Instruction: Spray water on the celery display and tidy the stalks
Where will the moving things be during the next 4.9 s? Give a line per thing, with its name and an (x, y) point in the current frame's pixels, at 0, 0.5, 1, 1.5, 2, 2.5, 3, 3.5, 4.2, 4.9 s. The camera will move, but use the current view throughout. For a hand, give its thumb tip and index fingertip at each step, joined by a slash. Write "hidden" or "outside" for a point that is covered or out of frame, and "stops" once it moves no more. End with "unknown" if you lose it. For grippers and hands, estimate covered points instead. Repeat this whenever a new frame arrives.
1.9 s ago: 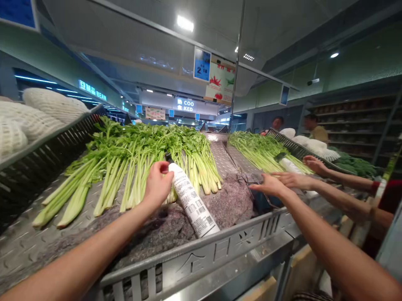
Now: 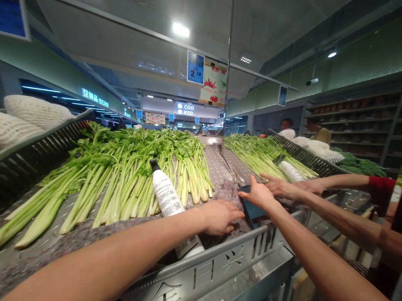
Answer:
white spray bottle with black trigger: (172, 207) (175, 222) (185, 198) (197, 208) (143, 203) (74, 220) (39, 224) (12, 218) outside (119, 199)
black smartphone: (253, 206) (241, 219) stops
left hand: (234, 231)/(246, 221) (162, 205)/(165, 200) (167, 202)/(174, 181) (38, 174)/(40, 170) outside outside outside outside outside/(5, 103) outside/(28, 102)
right hand: (242, 191)/(253, 175) (156, 179)/(166, 176) (188, 140)/(190, 148) (204, 142)/(205, 143) (180, 117)/(182, 116) (128, 121)/(137, 119) (80, 115)/(91, 115) (36, 126)/(45, 123) (30, 138)/(42, 134) (154, 129)/(161, 123)

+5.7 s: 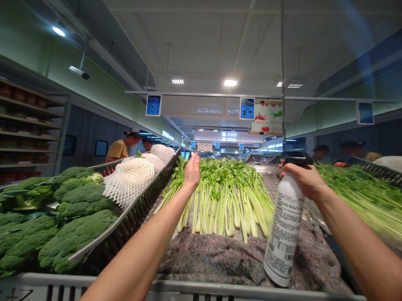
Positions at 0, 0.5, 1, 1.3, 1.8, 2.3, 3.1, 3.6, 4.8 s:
white spray bottle with black trigger: (286, 222) (278, 216) (262, 216) (243, 209) (221, 212) (239, 212) (287, 228) (289, 227) (253, 223)
right hand: (280, 167)/(281, 163) (273, 165)/(273, 161) (251, 167)/(250, 162) (235, 163)/(234, 158) (211, 168)/(208, 163) (234, 160)/(229, 154) (276, 172)/(277, 168) (276, 175)/(277, 171) (232, 171)/(234, 172)

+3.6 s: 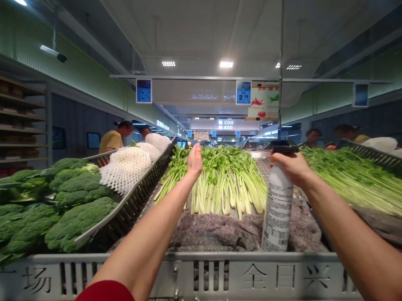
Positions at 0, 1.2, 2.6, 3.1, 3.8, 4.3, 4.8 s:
white spray bottle with black trigger: (279, 202) (246, 201) (217, 193) (240, 188) (244, 193) (246, 195) (268, 200)
left hand: (198, 144)/(200, 143) (189, 147)/(191, 147) (168, 147)/(172, 146) (174, 146)/(177, 145) (187, 144)/(187, 144) (196, 143)/(197, 142) (189, 149)/(191, 147)
right hand: (269, 157)/(270, 154) (227, 155)/(229, 156) (200, 157)/(200, 154) (237, 145)/(238, 141) (234, 150)/(236, 149) (238, 151)/(240, 149) (265, 151)/(267, 147)

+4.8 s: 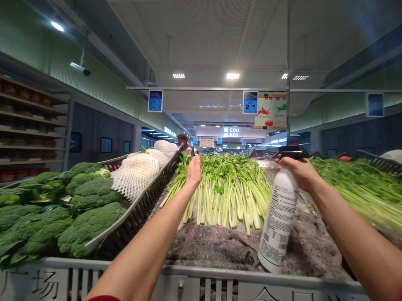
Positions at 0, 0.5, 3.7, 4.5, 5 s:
white spray bottle with black trigger: (280, 214) (253, 200) (176, 203) (178, 193) (168, 184)
left hand: (198, 157)/(199, 156) (201, 151)/(201, 152) (189, 154)/(187, 160) (193, 151)/(192, 154) (184, 140)/(183, 145)
right hand: (275, 162)/(277, 158) (243, 160)/(244, 160) (230, 161)/(227, 165) (240, 151)/(236, 155) (236, 149)/(233, 152)

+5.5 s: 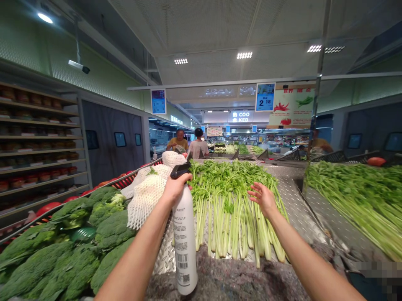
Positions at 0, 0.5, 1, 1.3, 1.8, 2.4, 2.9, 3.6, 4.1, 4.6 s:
white spray bottle with black trigger: (184, 234) (207, 240) (221, 245) (223, 246) (237, 247) (232, 244) (211, 240) (206, 235) (170, 244) (146, 251)
left hand: (193, 175)/(190, 175) (219, 181)/(216, 183) (241, 194)/(239, 192) (246, 196)/(244, 194) (260, 200)/(258, 197) (255, 200)/(255, 199) (231, 192)/(231, 192) (217, 183)/(215, 181) (188, 189)/(188, 187) (166, 192)/(164, 193)
right hand: (257, 184)/(254, 183) (278, 184)/(268, 183) (281, 203)/(279, 199) (288, 225)/(289, 218) (294, 211)/(297, 206) (300, 214)/(303, 210) (285, 204)/(287, 200) (268, 214)/(270, 208) (259, 213)/(260, 207) (251, 209)/(253, 204)

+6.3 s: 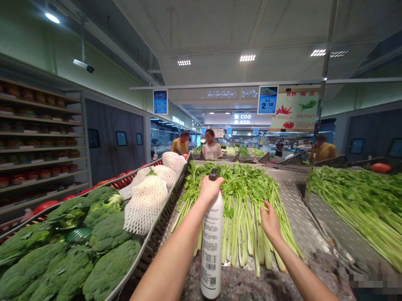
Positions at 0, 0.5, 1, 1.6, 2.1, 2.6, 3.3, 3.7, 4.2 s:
white spray bottle with black trigger: (212, 236) (226, 234) (242, 241) (265, 246) (309, 265) (306, 255) (323, 272) (314, 280) (293, 272)
left hand: (223, 181)/(221, 182) (240, 180)/(238, 182) (257, 187)/(255, 189) (279, 208)/(258, 191) (189, 245)/(184, 234) (190, 249)/(190, 237) (186, 246)/(183, 234) (184, 218)/(180, 209) (184, 208)/(182, 199)
right hand: (261, 207)/(263, 201) (264, 207)/(265, 202) (271, 208)/(273, 203) (258, 200)/(259, 193) (296, 216)/(295, 210) (296, 230)/(293, 233) (318, 233)/(314, 230) (310, 231)/(307, 223) (284, 228)/(280, 221)

